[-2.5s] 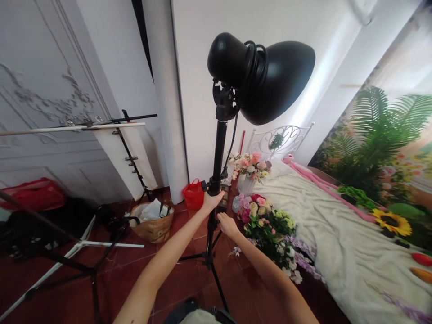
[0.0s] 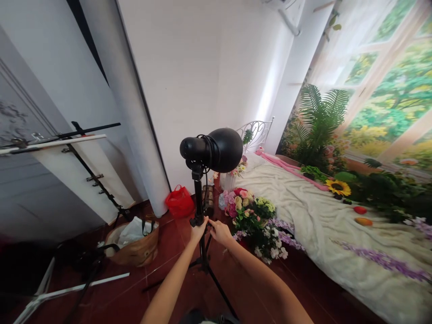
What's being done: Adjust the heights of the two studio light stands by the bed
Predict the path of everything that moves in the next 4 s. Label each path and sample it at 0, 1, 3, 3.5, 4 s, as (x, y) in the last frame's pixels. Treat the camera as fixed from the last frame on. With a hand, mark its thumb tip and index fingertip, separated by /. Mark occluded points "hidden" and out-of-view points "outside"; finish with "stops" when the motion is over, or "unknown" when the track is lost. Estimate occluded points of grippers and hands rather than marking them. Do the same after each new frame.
left hand: (209, 217)/(206, 218) (208, 219)/(207, 222) (206, 249)/(204, 245) outside unknown
right hand: (212, 229)/(208, 219) (209, 219)/(213, 227) unknown

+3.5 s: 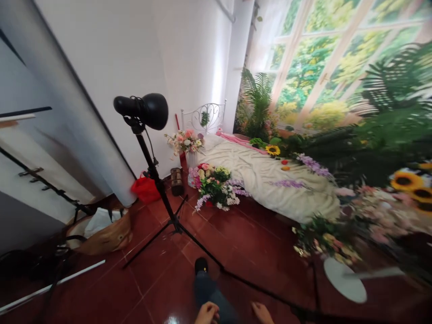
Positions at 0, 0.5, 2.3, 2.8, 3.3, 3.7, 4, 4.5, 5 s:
left hand: (222, 307)/(216, 311) outside outside outside outside outside outside outside outside

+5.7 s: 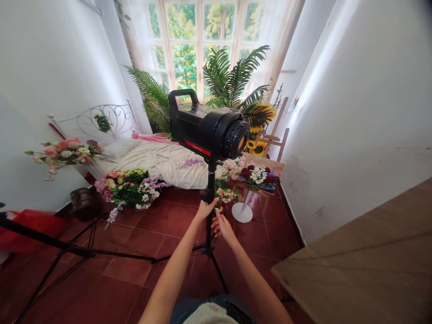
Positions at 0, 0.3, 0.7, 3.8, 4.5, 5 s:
light stand with black dome lamp: (34, 234) (34, 234) (34, 234) outside outside outside
left hand: (219, 199)/(215, 201) (219, 199)/(216, 201) (218, 198)/(215, 200) outside outside outside
right hand: (217, 213)/(213, 221) (213, 213)/(215, 219) (216, 211)/(214, 218) outside outside outside

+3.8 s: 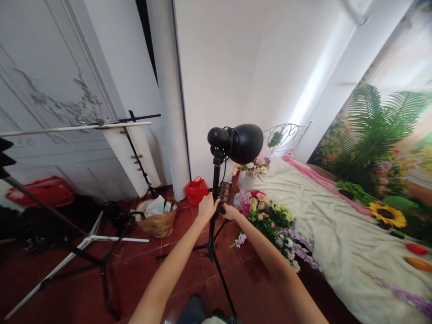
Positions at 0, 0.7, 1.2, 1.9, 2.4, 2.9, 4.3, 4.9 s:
light stand with black dome lamp: (216, 183) (215, 182) (216, 181) (216, 181) (216, 182) (215, 182) (223, 148) (221, 162)
left hand: (219, 199)/(214, 194) (216, 198)/(212, 193) (216, 198)/(212, 193) (217, 198)/(212, 193) (217, 198)/(212, 193) (209, 210)/(208, 197) (217, 202)/(217, 204) (218, 201)/(218, 204)

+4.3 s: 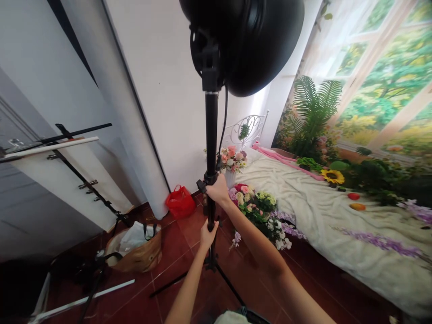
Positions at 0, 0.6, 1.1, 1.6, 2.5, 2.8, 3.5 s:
light stand with black dome lamp: (211, 157) (211, 173) stops
right hand: (202, 183)/(205, 184) (206, 205)/(206, 198) (220, 221)/(219, 226) unknown

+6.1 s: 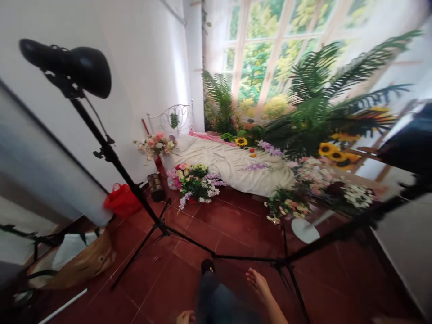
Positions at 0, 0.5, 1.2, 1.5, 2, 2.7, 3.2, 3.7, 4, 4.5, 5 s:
light stand with black LED video light: (378, 212) (378, 212) (378, 212) (379, 204) (370, 202) (372, 203) (372, 204) (375, 204) (372, 203) (371, 205) (377, 202)
right hand: (250, 269)/(250, 271) (310, 304)/(307, 305) (388, 268)/(380, 268) (406, 241)/(409, 254) (403, 239)/(400, 254) (416, 247)/(426, 254) (397, 243)/(406, 250) (405, 260)/(401, 245) (402, 261)/(404, 244) (406, 254)/(409, 250) (393, 218)/(400, 204)

